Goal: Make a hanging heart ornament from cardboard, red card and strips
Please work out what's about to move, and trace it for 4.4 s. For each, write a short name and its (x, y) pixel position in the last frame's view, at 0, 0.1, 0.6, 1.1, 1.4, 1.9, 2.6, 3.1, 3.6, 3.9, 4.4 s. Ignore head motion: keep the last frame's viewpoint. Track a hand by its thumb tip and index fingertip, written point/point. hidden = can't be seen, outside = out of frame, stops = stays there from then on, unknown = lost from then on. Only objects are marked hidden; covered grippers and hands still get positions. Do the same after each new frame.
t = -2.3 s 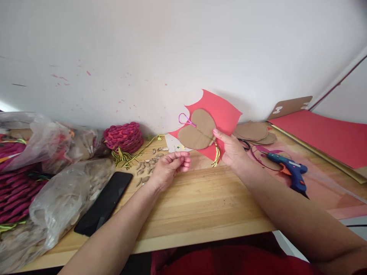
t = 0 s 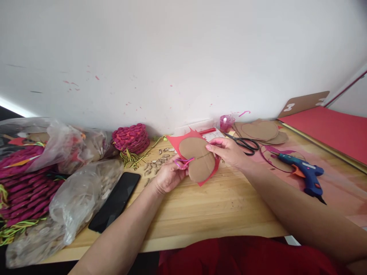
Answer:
cardboard heart with pink loop and gold tassel: (198, 158) (198, 159) (200, 159) (199, 162) (199, 162) (198, 163) (193, 157) (185, 148) (189, 152) stops
red card piece with scalloped edge: (195, 153) (195, 154) (196, 154) (195, 157) (196, 156) (196, 157) (193, 149) (187, 148) (192, 151) stops
left hand: (188, 169)/(189, 159) (189, 169)/(190, 159) (187, 166)/(192, 158) (178, 146)/(193, 149) (179, 147)/(193, 150) (190, 157)/(195, 158) (191, 159)/(189, 152) (181, 152)/(179, 145) (187, 155)/(186, 148) stops
right hand: (205, 146)/(206, 148) (205, 146)/(206, 148) (206, 145)/(206, 148) (204, 147)/(205, 150) (204, 147)/(204, 149) (203, 148)/(204, 150) (208, 140)/(209, 146) (208, 140)/(199, 156) (198, 155)/(195, 144) (198, 154)/(195, 143) (199, 151)/(196, 144)

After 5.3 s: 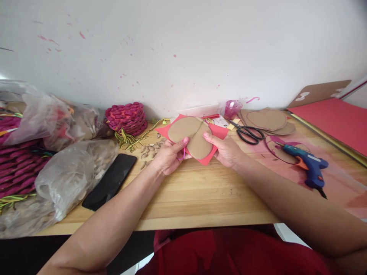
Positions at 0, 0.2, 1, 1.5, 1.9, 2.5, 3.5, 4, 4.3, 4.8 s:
cardboard heart with pink loop and gold tassel: (192, 136) (192, 135) (194, 135) (193, 135) (192, 136) (193, 136) (193, 135) (192, 134) (195, 133) (197, 131)
red card piece with scalloped edge: (195, 135) (195, 134) (197, 134) (197, 134) (196, 135) (196, 135) (197, 135) (196, 134) (198, 133) (201, 131)
left hand: (191, 139)/(189, 133) (192, 140)/(189, 135) (169, 127)/(180, 124) (171, 131)/(179, 127) (170, 132)/(180, 128) (170, 131)/(180, 128) (175, 130)/(180, 124) (160, 124)/(185, 122) (164, 125)/(184, 122) (179, 130)/(182, 126)

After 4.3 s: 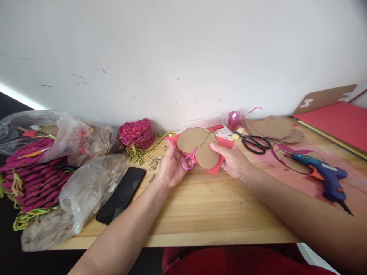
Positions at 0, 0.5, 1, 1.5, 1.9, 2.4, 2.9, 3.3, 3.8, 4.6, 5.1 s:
cardboard heart with pink loop and gold tassel: (200, 146) (202, 144) (202, 143) (198, 149) (196, 151) (195, 151) (194, 151) (194, 151) (192, 151) stops
red card piece with scalloped edge: (204, 146) (206, 144) (205, 143) (202, 149) (200, 150) (199, 150) (199, 150) (199, 142) (201, 136) (192, 137) (195, 134)
left hand: (171, 140)/(189, 136) (185, 144)/(188, 140) (182, 141)/(186, 141) (190, 147)/(193, 140) (189, 148)/(191, 142) (189, 148)/(193, 141) (189, 149)/(191, 141) (188, 150)/(189, 141) (188, 150)/(188, 141) (190, 150)/(190, 157) (189, 149)/(190, 144)
right hand: (209, 143)/(207, 138) (211, 140)/(209, 136) (211, 141)/(210, 136) (207, 146)/(206, 141) (206, 149)/(204, 144) (205, 150)/(203, 144) (205, 150)/(203, 143) (211, 146)/(204, 137) (223, 132)/(223, 123) (211, 147)/(210, 156) (195, 170)/(195, 188)

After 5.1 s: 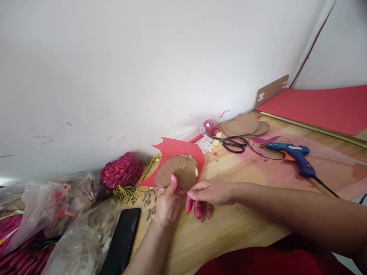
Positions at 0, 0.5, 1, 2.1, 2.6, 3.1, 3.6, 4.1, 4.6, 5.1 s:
cardboard heart with pink loop and gold tassel: (177, 172) (182, 175) (182, 174) (187, 178) (186, 179) (187, 179) (186, 179) (184, 180) (175, 174) (178, 175)
red card piece with scalloped edge: (176, 156) (192, 158) (184, 158) (186, 164) (186, 164) (191, 162) (190, 161) (190, 161) (175, 160) (187, 150)
left hand: (174, 174)/(175, 166) (178, 176)/(176, 172) (178, 173)/(175, 165) (187, 176)/(185, 165) (190, 177)/(187, 166) (193, 179)/(189, 166) (194, 180)/(189, 167) (188, 176)/(185, 170) (169, 170)/(169, 164) (173, 170)/(172, 165)

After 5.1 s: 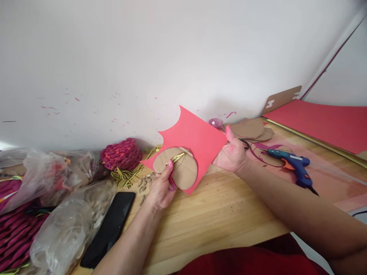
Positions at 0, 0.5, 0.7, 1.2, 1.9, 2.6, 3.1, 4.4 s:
cardboard heart with pink loop and gold tassel: (177, 167) (181, 170) (181, 169) (179, 170) (175, 169) (173, 166) (170, 164) (156, 124)
red card piece with scalloped edge: (190, 143) (198, 148) (197, 147) (197, 148) (194, 146) (187, 144) (184, 149) (157, 92)
black scissors: (244, 144) (244, 144) (244, 144) (244, 144) (244, 144) hidden hidden (204, 155)
left hand: (173, 161)/(172, 156) (179, 162)/(175, 156) (179, 162)/(176, 158) (179, 163)/(176, 160) (177, 163)/(173, 157) (173, 161)/(171, 154) (175, 163)/(175, 155) (146, 119)/(144, 114)
right hand: (224, 126)/(200, 135) (231, 123)/(204, 138) (229, 124)/(204, 138) (225, 125)/(203, 138) (223, 124)/(203, 137) (219, 124)/(207, 139) unknown

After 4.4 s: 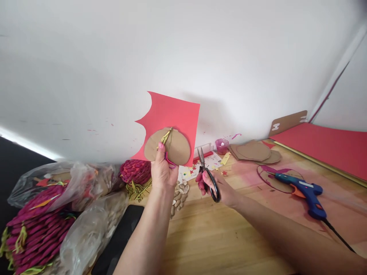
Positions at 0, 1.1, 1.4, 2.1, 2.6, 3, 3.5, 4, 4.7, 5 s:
cardboard heart with pink loop and gold tassel: (167, 146) (191, 135) (191, 134) (178, 140) (169, 144) (176, 147) (177, 148) (178, 149) (185, 151) (184, 151)
red card piece with scalloped edge: (170, 122) (191, 108) (191, 107) (178, 114) (170, 119) (181, 122) (184, 124) (184, 124) (192, 127) (192, 126)
black scissors: (207, 175) (215, 171) (215, 171) (215, 171) (212, 176) (214, 176) (213, 174) (212, 175) (217, 171) (216, 171)
left hand: (161, 142)/(159, 138) (185, 128)/(195, 126) (184, 130)/(183, 128) unknown
right hand: (199, 174)/(201, 182) (212, 167)/(208, 180) (214, 167)/(208, 182) (212, 167)/(208, 181) (204, 174)/(205, 184) (205, 173)/(208, 184) (206, 172)/(210, 185) (203, 175)/(211, 185) (207, 167)/(210, 179) (205, 169)/(214, 180)

